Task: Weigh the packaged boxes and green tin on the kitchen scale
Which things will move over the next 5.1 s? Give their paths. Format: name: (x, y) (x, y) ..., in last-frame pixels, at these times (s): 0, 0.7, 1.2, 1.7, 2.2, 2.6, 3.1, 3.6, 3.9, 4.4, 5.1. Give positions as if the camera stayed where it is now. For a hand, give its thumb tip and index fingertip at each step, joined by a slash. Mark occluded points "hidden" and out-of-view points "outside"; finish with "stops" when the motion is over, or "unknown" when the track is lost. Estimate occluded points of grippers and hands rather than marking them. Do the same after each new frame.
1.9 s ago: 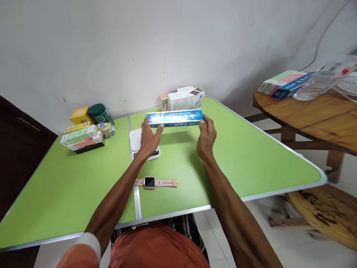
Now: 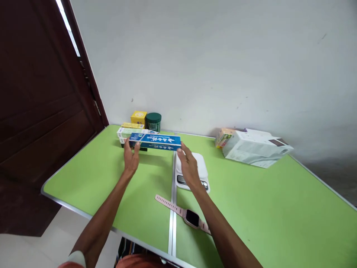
long blue toothpaste box: (155, 142) (131, 126) stops
white carton with brown squares: (257, 149) (257, 149) (257, 149) (259, 146) (243, 145) (200, 151) (198, 153) (202, 151) (193, 151) (123, 148) (121, 145)
left hand: (138, 142)/(131, 135) (119, 128)/(109, 123) (202, 151)/(194, 138) (255, 151)/(239, 135) unknown
right hand: (178, 148)/(178, 142) (156, 136)/(158, 130) (269, 170)/(269, 167) (286, 157)/(280, 153) (273, 165)/(261, 156) (226, 167)/(222, 157) (228, 171)/(227, 169) (222, 166)/(221, 155) (208, 164)/(211, 151) (128, 158)/(137, 143) (227, 159)/(229, 153)

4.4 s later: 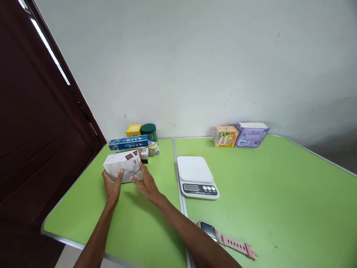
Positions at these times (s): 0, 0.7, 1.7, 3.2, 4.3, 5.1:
small orange packet: (226, 136) (226, 136) (229, 136) (192, 161) (193, 161) (122, 179)
left hand: (122, 168)/(110, 167) (160, 163)/(140, 148) (233, 142)/(222, 133) (170, 166)/(167, 161) (190, 170)/(178, 155) (124, 186)/(117, 172)
right hand: (129, 176)/(136, 159) (229, 160)/(230, 153) (239, 141)/(238, 137) (235, 172)/(228, 171) (197, 165)/(195, 157) (127, 183)/(128, 171)

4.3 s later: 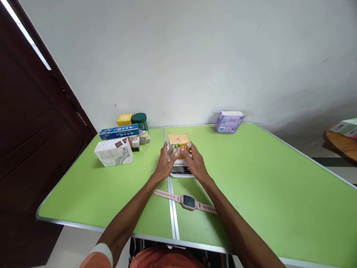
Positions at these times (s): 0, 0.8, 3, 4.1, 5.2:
small orange packet: (180, 146) (115, 166) (109, 166) stops
purple and white packet: (229, 122) (229, 122) (220, 126) (183, 146) (160, 150)
left hand: (177, 153)/(167, 141) (117, 171)/(110, 160) (227, 142)/(212, 121) (156, 155)/(153, 151) (161, 155)/(152, 142)
right hand: (182, 148)/(181, 142) (119, 168)/(120, 159) (237, 136)/(229, 127) (215, 156)/(210, 153) (169, 151)/(167, 144)

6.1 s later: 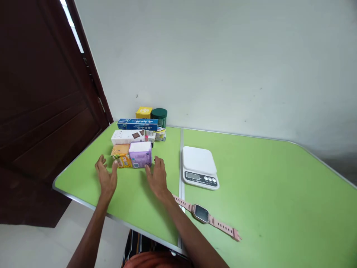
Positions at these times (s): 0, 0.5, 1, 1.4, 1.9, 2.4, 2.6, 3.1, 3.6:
small orange packet: (121, 156) (121, 157) (120, 158) (109, 181) (187, 154) (204, 152) stops
right hand: (148, 165)/(151, 159) (119, 181)/(130, 161) (119, 180)/(129, 159) (114, 198)/(119, 176) (198, 165)/(200, 151) (217, 162)/(216, 152) (226, 168)/(227, 162) (223, 172)/(224, 163) (206, 164)/(217, 152)

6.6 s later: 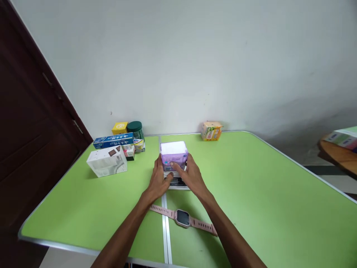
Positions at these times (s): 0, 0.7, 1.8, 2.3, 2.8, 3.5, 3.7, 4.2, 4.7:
white carton with brown squares: (108, 162) (108, 162) (108, 162) (108, 162) (108, 162) (108, 161) (109, 163) (156, 147) (178, 151)
purple and white packet: (174, 156) (178, 158) (243, 148) (236, 131) (231, 126) stops
left hand: (170, 173)/(164, 154) (155, 169)/(146, 157) (239, 178)/(228, 154) (181, 179)/(180, 166) (139, 180)/(133, 170) (91, 166)/(96, 163) (94, 168)/(100, 165) (145, 161)/(139, 150) (163, 165)/(156, 153)

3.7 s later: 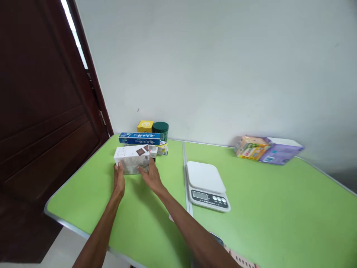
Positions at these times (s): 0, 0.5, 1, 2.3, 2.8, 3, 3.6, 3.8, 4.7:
white carton with brown squares: (133, 159) (191, 154) (213, 163) (285, 165) (276, 157) (281, 160) stops
pink smartwatch: (218, 240) (218, 240) (218, 240) (218, 240) (218, 240) (218, 240) (215, 245) (202, 234) (153, 197)
left hand: (119, 162)/(121, 159) (181, 168)/(170, 153) (198, 176)/(186, 160) (295, 186)/(267, 155) unknown
right hand: (138, 165)/(145, 151) (202, 164)/(206, 156) (235, 176)/(234, 168) (295, 175)/(318, 173) (283, 168)/(317, 170) (281, 174)/(316, 177) (257, 191)/(274, 188) (250, 185)/(260, 180) (140, 139)/(145, 135)

